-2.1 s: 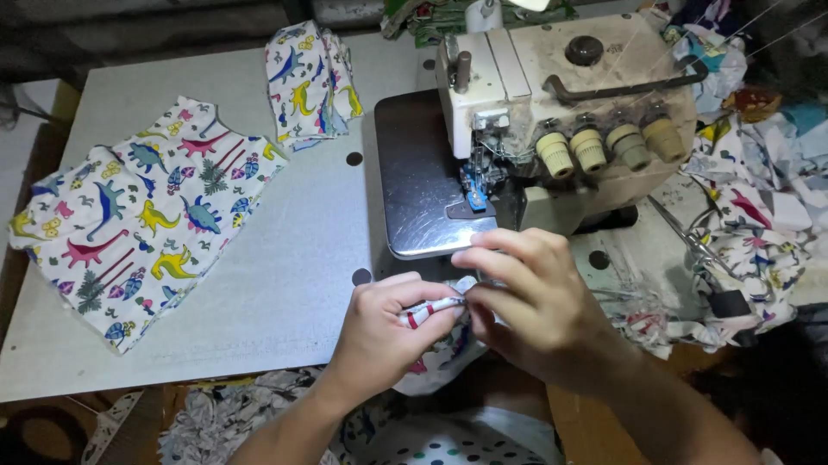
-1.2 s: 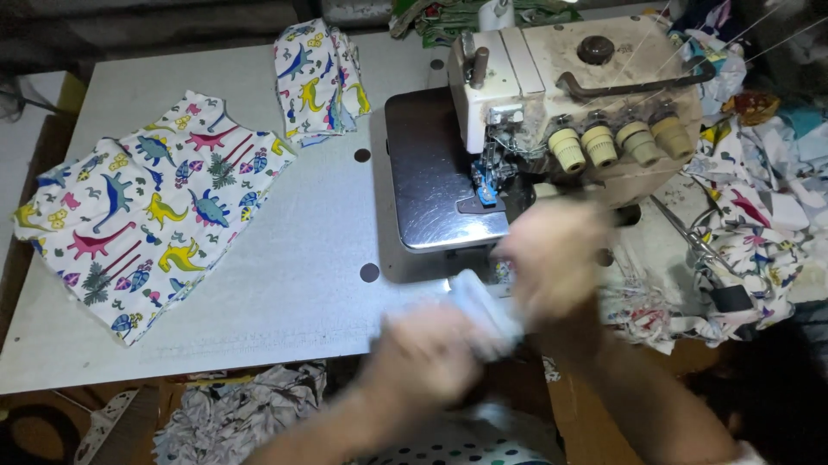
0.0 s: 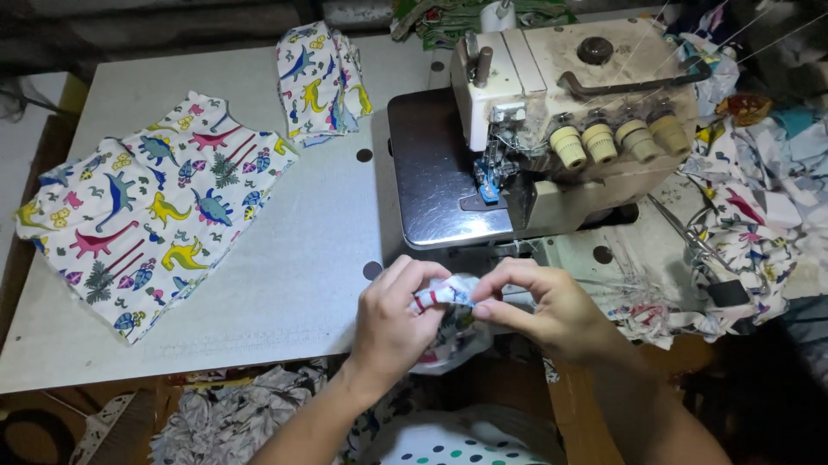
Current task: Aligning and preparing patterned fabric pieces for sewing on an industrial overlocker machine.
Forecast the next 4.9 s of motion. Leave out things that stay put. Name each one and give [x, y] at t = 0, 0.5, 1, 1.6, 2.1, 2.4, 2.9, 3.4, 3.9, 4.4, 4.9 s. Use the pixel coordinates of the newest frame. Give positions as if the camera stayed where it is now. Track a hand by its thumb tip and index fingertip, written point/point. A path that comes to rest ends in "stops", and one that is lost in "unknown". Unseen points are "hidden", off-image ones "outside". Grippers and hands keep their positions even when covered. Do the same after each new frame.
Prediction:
small dinosaur-print fabric piece: [453, 323] [436, 324] [436, 337] [461, 381] [452, 330] [463, 340] [464, 438] [481, 414] [525, 337] [487, 331] [491, 347]
left hand: [434, 297]/[444, 281] [439, 289]/[406, 273] [415, 301]/[409, 300] [444, 343]/[426, 377] [445, 290]/[442, 287] [464, 314]/[442, 336] [467, 426]/[456, 457] [449, 371]/[428, 400] [509, 310]/[508, 310] [472, 261]/[480, 247] [481, 299]/[485, 269]
right hand: [478, 312]/[473, 303] [456, 276]/[449, 278] [460, 301]/[452, 302] [526, 311]/[518, 349] [460, 296]/[458, 285] [502, 295]/[492, 314] [530, 436]/outside [539, 385]/[528, 390] [725, 293]/[697, 262] [678, 211]/[685, 199] [812, 196]/[800, 196]

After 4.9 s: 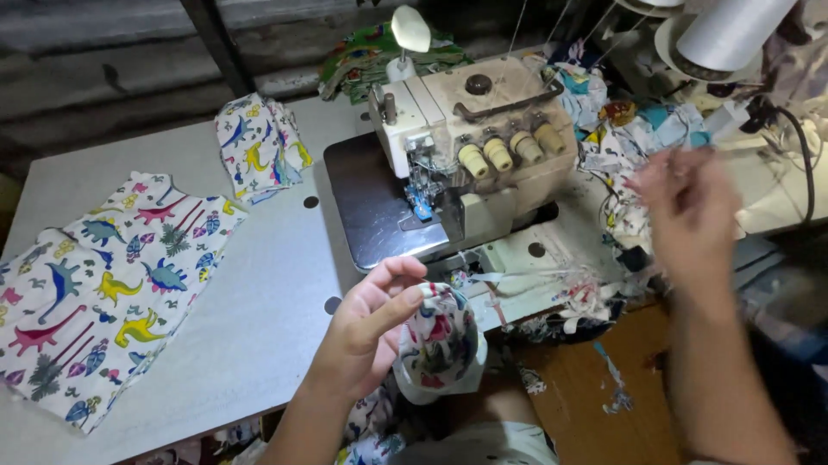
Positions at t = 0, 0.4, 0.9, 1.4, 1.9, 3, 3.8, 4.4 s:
small dinosaur-print fabric piece: [437, 338] [438, 354] [432, 351] [442, 343] [442, 342] [437, 351] [442, 348] [448, 353]
metal tweezers: hidden [509, 304] [514, 311] [513, 318] [511, 287] [498, 346] [510, 347] [508, 346]
left hand: [419, 296]/[421, 273] [432, 329]/[442, 327] [421, 324]/[422, 318] [412, 304]/[413, 326] [444, 322]/[419, 312] [446, 356]/[413, 359] [451, 339]/[413, 336] [465, 346]/[426, 348]
right hand: [648, 165]/[645, 168] [479, 318]/[467, 324] [472, 317]/[465, 308] [496, 323]/[489, 324] [489, 317]/[498, 266] [476, 351]/[475, 333] [489, 349]/[481, 336] [489, 348]/[484, 328]

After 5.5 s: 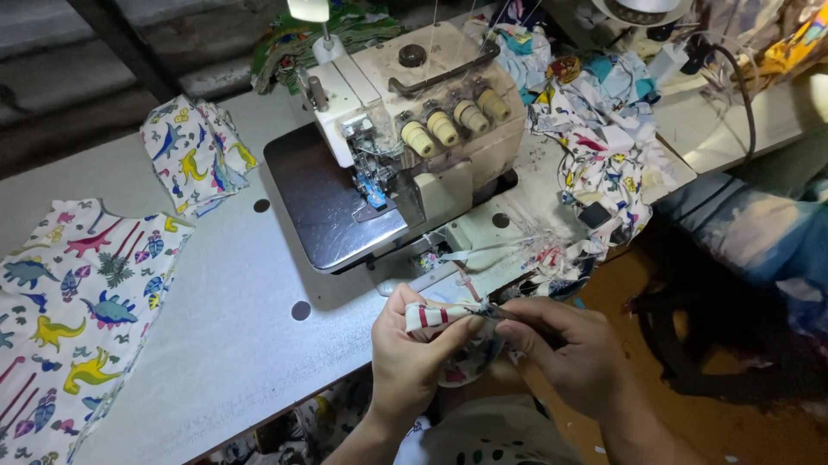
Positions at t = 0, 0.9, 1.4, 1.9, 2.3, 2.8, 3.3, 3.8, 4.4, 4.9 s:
small dinosaur-print fabric piece: [455, 336] [465, 340] [460, 342] [450, 341] [447, 349] [418, 341] [400, 357] [378, 378] [335, 384] [337, 391]
metal tweezers: [524, 324] [530, 325] [520, 325] [510, 325] [514, 298] [493, 317] hidden hidden [373, 348] [408, 340]
left hand: [477, 321]/[433, 318] [479, 322]/[433, 321] [473, 324]/[429, 325] [465, 332]/[426, 346] [446, 323]/[406, 320] [426, 328]/[392, 327] [415, 351]/[385, 343] [393, 378]/[358, 363] [350, 362]/[326, 346] [342, 369]/[300, 362]
right hand: [503, 331]/[502, 315] [510, 330]/[508, 309] [502, 332]/[496, 313] [487, 328]/[485, 311] [498, 306]/[488, 293] [471, 331]/[460, 334] [443, 348]/[439, 347] [410, 357]/[412, 365] [358, 359]/[353, 345] [364, 339]/[360, 346]

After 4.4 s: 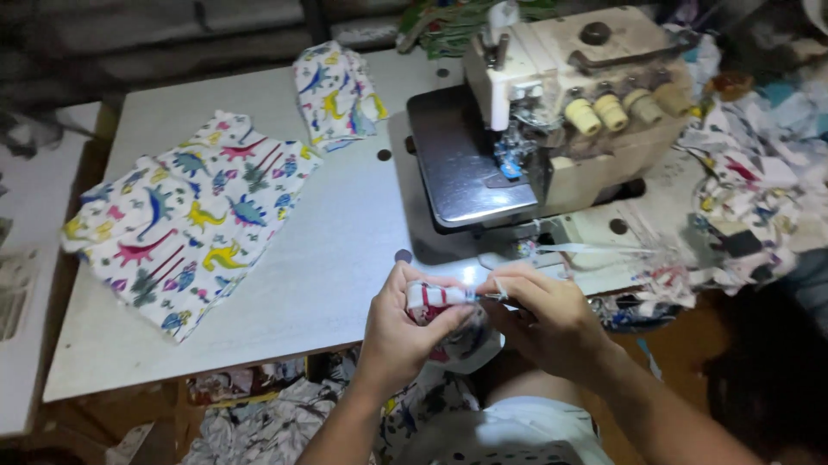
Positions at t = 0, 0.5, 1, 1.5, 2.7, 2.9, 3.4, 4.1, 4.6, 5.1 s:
small dinosaur-print fabric piece: [455, 323] [450, 331] [513, 327] [534, 325] [508, 324] [515, 333] [515, 325] [522, 323] [507, 334] [493, 338]
metal tweezers: [505, 300] [540, 302] [576, 305] hidden [552, 312] [566, 320] [565, 318] [544, 310] [558, 311] [561, 297]
left hand: [470, 309]/[449, 288] [461, 312]/[422, 296] [514, 315]/[506, 269] [524, 284]/[540, 288] [509, 290]/[514, 308] [521, 300]/[521, 317] [510, 290]/[512, 313] [524, 306]/[527, 304] [508, 297]/[513, 316] [503, 320]/[502, 316]
right hand: [488, 305]/[484, 292] [485, 293]/[477, 298] [542, 300]/[543, 296] [589, 286]/[578, 250] [545, 323]/[541, 297] [553, 331]/[550, 302] [549, 328]/[546, 297] [556, 316]/[544, 294] [527, 345]/[522, 284] [531, 305]/[518, 308]

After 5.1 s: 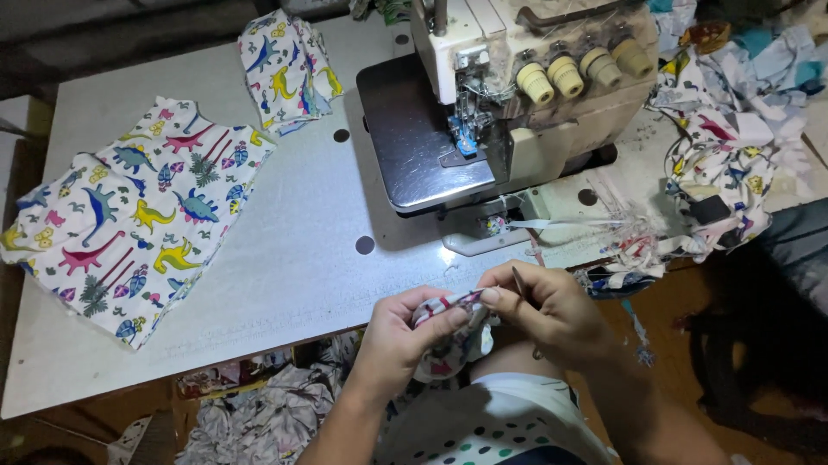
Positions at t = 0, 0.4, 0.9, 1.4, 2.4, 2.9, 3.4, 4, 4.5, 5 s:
small dinosaur-print fabric piece: [453, 333] [459, 328] [458, 328] [462, 335] [463, 343] [463, 333] [473, 326] [478, 329] [484, 331] [476, 331]
metal tweezers: [521, 287] [530, 348] [488, 296] [485, 301] [480, 307] [478, 310] [509, 310] [509, 317] hidden hidden
left hand: [463, 314]/[463, 309] [458, 312]/[460, 312] [455, 309]/[454, 306] [465, 313]/[463, 313] [466, 329]/[478, 315] [481, 326]/[490, 307] [476, 324]/[471, 323] [486, 328]/[480, 324] [501, 339]/[504, 332] [495, 329]/[489, 331]
right hand: [490, 297]/[478, 300] [474, 292]/[466, 293] [503, 311]/[495, 284] [499, 317]/[487, 293] [500, 335]/[487, 301] [498, 311]/[485, 295] [527, 316]/[518, 300] [517, 318]/[510, 303] [517, 327]/[499, 315] [518, 328]/[504, 302]

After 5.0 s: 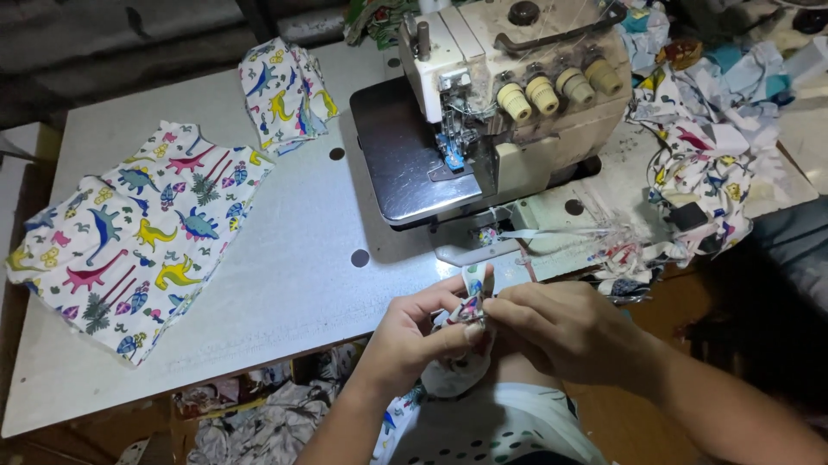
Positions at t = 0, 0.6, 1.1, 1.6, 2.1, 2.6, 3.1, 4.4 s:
small dinosaur-print fabric piece: [461, 333] [471, 342] [468, 347] [466, 322] [454, 314] [433, 304] [438, 299] [445, 316]
left hand: [479, 331]/[473, 334] [492, 340]/[493, 341] [499, 340]/[497, 340] [472, 299]/[494, 279] [469, 254]/[482, 287] [422, 251]/[436, 262] [432, 258]/[436, 273] [442, 271]/[448, 291]
right hand: [501, 330]/[486, 305] [515, 327]/[488, 308] [509, 329]/[494, 305] [630, 275]/[624, 250] [653, 131]/[652, 112] [468, 256]/[463, 278] [458, 271]/[447, 275] [470, 287]/[466, 285]

